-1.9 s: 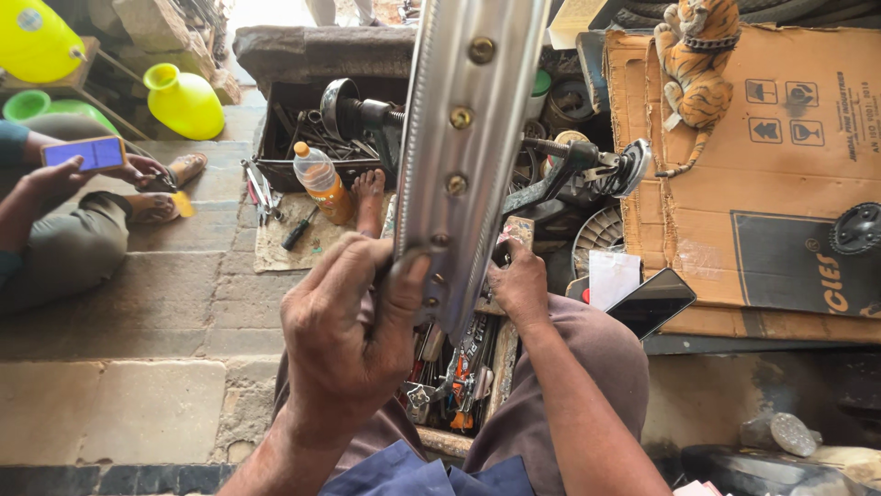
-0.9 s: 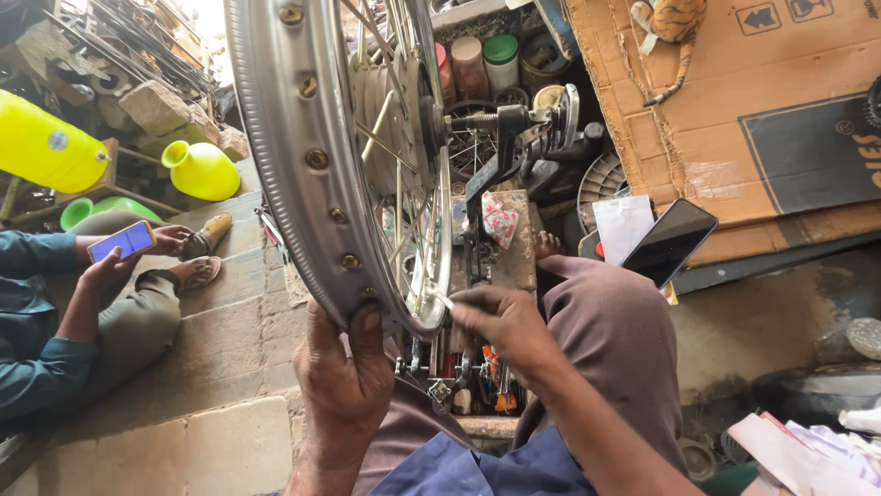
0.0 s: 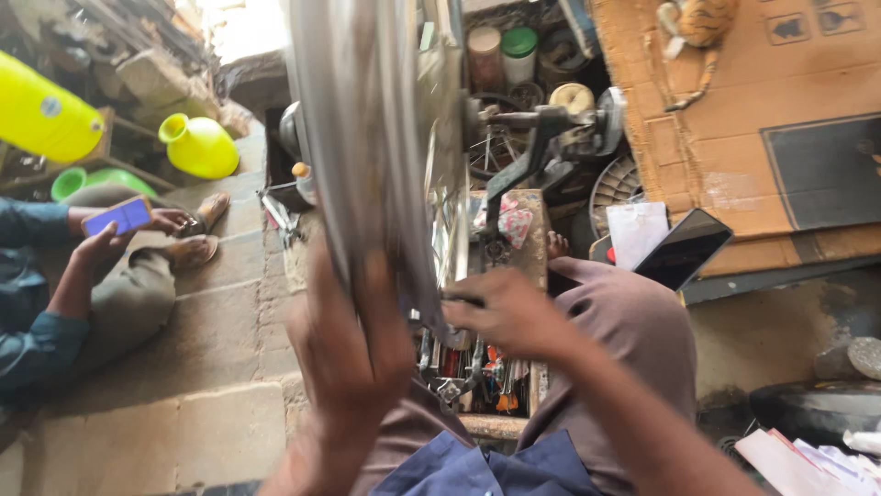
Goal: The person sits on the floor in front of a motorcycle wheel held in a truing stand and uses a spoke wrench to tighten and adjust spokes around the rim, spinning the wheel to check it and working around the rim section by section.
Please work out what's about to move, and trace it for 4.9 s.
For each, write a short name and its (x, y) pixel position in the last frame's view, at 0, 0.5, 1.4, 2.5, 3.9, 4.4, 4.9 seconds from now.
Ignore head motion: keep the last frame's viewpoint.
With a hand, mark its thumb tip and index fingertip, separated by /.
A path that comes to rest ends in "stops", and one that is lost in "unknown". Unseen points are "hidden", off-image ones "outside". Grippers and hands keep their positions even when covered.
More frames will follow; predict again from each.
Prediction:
small metal spoke wrench: (465, 276) (468, 298) hidden (461, 259) (460, 263) (455, 291) (460, 290)
left hand: (373, 270)/(347, 232) (373, 297)/(378, 294) (385, 288)/(396, 284) (407, 329)/(407, 325) (395, 328)/(402, 320) (378, 287)/(394, 279) (387, 292)/(391, 279)
right hand: (446, 311)/(447, 293) (483, 305)/(469, 295) (464, 319)/(462, 307) (461, 260)/(459, 252) (467, 259)/(455, 257) (464, 254)/(465, 259) (474, 276)/(468, 276)

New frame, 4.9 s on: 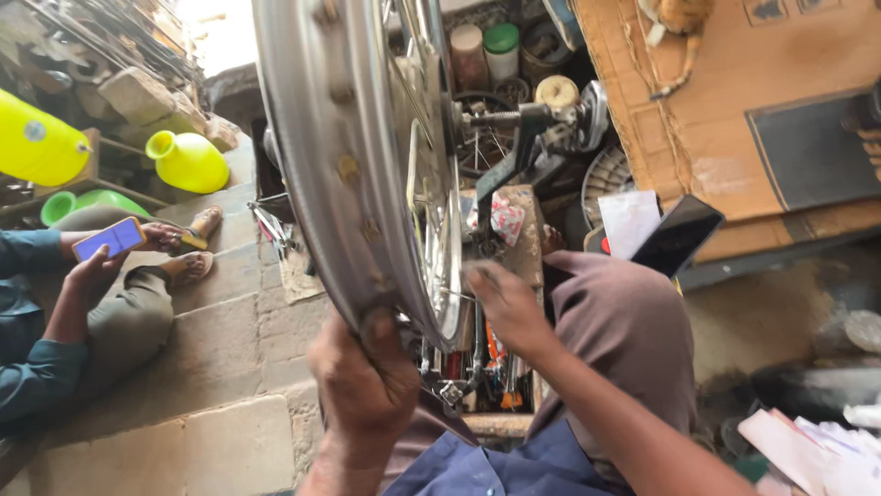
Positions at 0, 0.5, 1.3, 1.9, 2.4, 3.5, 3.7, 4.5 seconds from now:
chrome spoked motorcycle wheel: (365, 149) (367, 153) (364, 165) (355, 147) (347, 152) (333, 153) (332, 153) (341, 159)
small metal spoke wrench: (457, 292) (459, 266) (451, 269) (445, 272) (430, 289) (446, 263) (443, 264) (432, 295)
left hand: (381, 302)/(385, 287) (408, 332)/(409, 327) (354, 272)/(356, 252) (371, 322)/(380, 316) (378, 334)/(383, 323) (394, 344)/(399, 332) (392, 341)/(397, 325) (327, 301)/(327, 293)
right hand: (470, 277)/(464, 277) (465, 252)/(454, 256) (452, 308)/(440, 297) (451, 279)/(449, 274) (437, 290)/(430, 286) (436, 273)/(435, 257) (451, 263)/(440, 249) (435, 298)/(421, 289)

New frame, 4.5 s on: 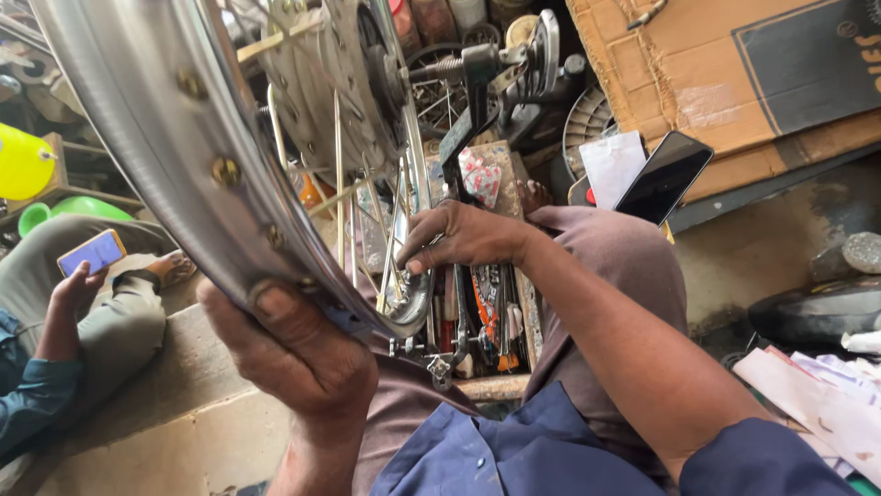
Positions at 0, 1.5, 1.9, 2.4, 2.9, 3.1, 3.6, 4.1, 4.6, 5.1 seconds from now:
chrome spoked motorcycle wheel: (268, 138) (274, 148) (290, 141) (268, 137) (273, 145) (287, 148) (323, 141) (410, 88) (405, 103) (403, 107)
small metal spoke wrench: (409, 270) (412, 267) (419, 245) (428, 221) (406, 245) (411, 235) (429, 228) hidden hidden hidden
left hand: (274, 297)/(281, 287) (304, 308)/(297, 272) (366, 306)/(365, 287) (300, 303)/(308, 279) (240, 256)/(259, 229) (278, 288)/(283, 244) (316, 286)/(324, 263) (325, 221)/(309, 211) (388, 324)/(368, 307) (398, 310)/(382, 286)
right hand: (412, 274)/(398, 265) (423, 273)/(411, 267) (428, 241)/(426, 225) (436, 231)/(427, 219) (413, 257)/(396, 249) (424, 245)/(409, 236) (431, 226)/(429, 215) (488, 205)/(481, 194) (474, 210)/(472, 199) (470, 212)/(464, 203)

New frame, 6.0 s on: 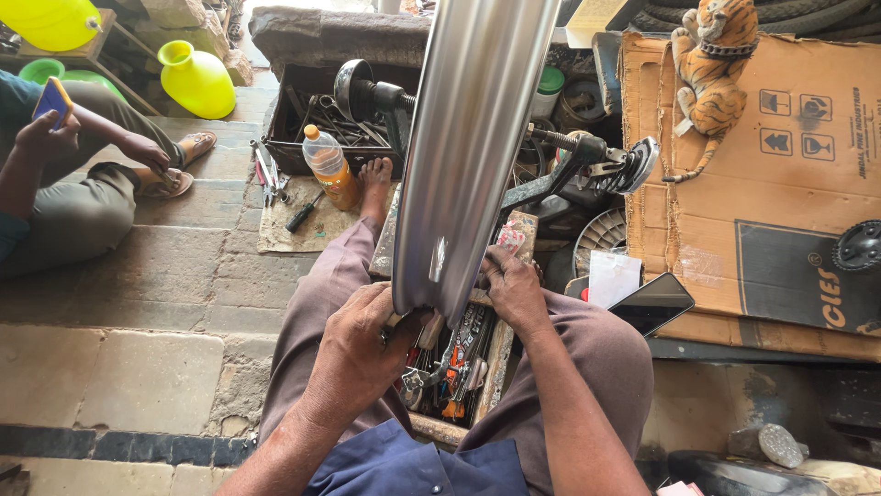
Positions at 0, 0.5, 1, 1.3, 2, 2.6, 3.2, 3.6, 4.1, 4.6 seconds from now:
chrome spoked motorcycle wheel: (468, 149) (467, 152) (437, 154) (425, 152) (314, 98) (318, 105) (310, 84) (313, 95) (324, 85) (329, 91)
small metal spoke wrench: hidden hidden (471, 254) (469, 254) (450, 282) (442, 279) (457, 279) (436, 289) (479, 283) (450, 276)
left hand: (424, 315)/(420, 293) (416, 312)/(416, 295) (397, 302)/(391, 286) (390, 224)/(383, 226) (395, 269)/(399, 230) (405, 237)/(414, 241) (389, 256)/(392, 252) (389, 243)/(400, 242) (400, 238)/(400, 215) (400, 241)/(403, 231)
right hand: (483, 259)/(478, 256) (482, 260)/(477, 255) (478, 261)/(475, 255) (475, 262)/(475, 250) (468, 283)/(468, 264) (454, 272)/(451, 251) (493, 281)/(481, 265) (450, 290)/(446, 269) (507, 273)/(500, 263) (460, 257)/(449, 255)

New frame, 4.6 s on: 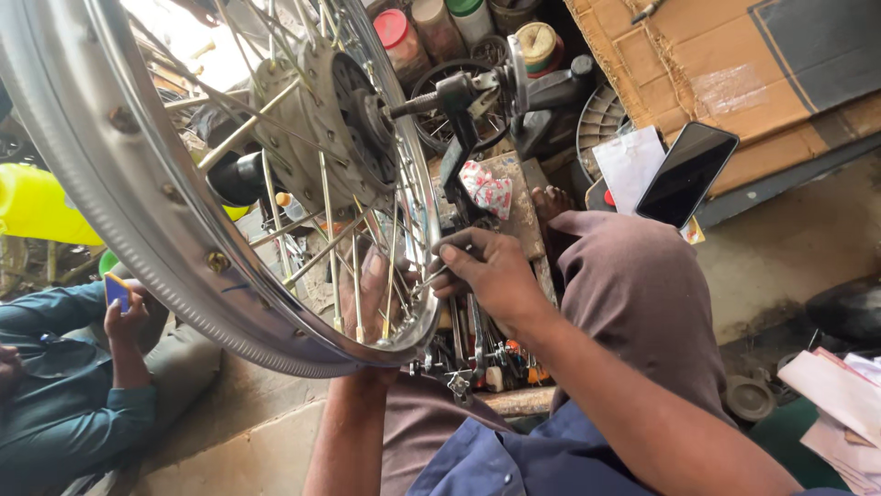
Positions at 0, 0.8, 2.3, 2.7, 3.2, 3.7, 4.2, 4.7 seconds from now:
chrome spoked motorcycle wheel: (255, 165) (269, 176) (251, 182) (257, 180) (251, 187) (269, 180) (267, 192) (266, 204)
small metal spoke wrench: (440, 270) (459, 263) (463, 275) (461, 276) (446, 293) (436, 283) (453, 278) (436, 293)
left hand: (373, 267)/(379, 251) (380, 264)/(402, 256) (345, 288)/(362, 243) (374, 280)/(366, 236) (386, 280)/(382, 257) (413, 250)/(386, 212) (388, 262)/(384, 241) (376, 260)/(384, 238)
right hand: (438, 248)/(430, 250) (453, 261)/(454, 248) (488, 246)/(481, 235) (469, 261)/(458, 245) (456, 277)/(444, 270) (443, 291)/(446, 284) (471, 281)/(461, 270) (452, 296)/(437, 287)

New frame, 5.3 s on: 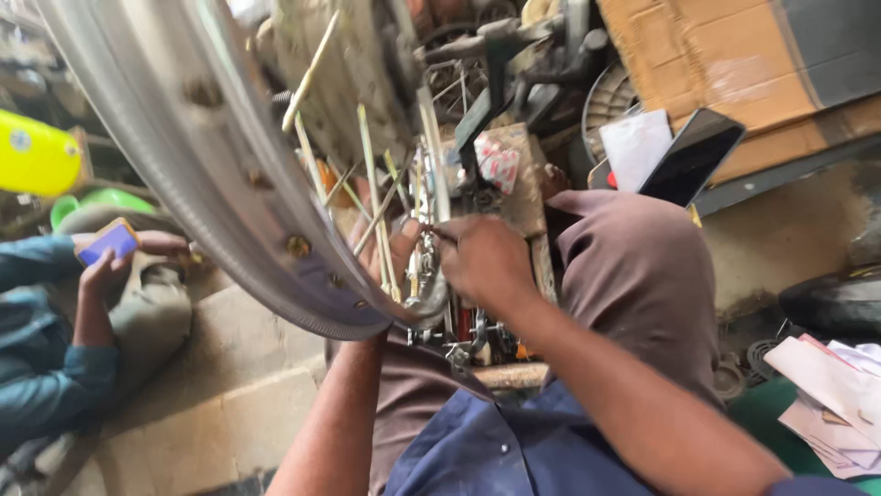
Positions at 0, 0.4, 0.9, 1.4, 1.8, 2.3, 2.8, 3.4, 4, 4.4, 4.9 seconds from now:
chrome spoked motorcycle wheel: (268, 145) (267, 128) (267, 145) (257, 136) (260, 149) (287, 168) (301, 144) (290, 143) (340, 180) (312, 146) (271, 157)
small metal spoke wrench: (434, 230) (426, 267) (435, 240) (432, 252) (432, 270) (443, 219) (455, 221) (439, 226) (453, 230) (461, 233) (435, 245)
left hand: (412, 218)/(367, 173) (384, 228)/(404, 228) (420, 217)/(381, 176) (383, 238)/(372, 211) (381, 233)/(394, 216) (419, 224)/(366, 191) (418, 219)/(361, 174) (415, 220)/(355, 175) (423, 213)/(379, 180) (403, 213)/(380, 188) (388, 222)/(384, 203)
right hand: (439, 239)/(439, 230) (442, 279)/(425, 265) (425, 254)/(425, 233) (443, 259)/(425, 247) (440, 277)/(418, 268) (452, 236)/(447, 221) (457, 226)/(449, 217) (447, 235)/(444, 223) (443, 186)/(459, 174) (470, 239)/(462, 220) (445, 251)/(434, 250)

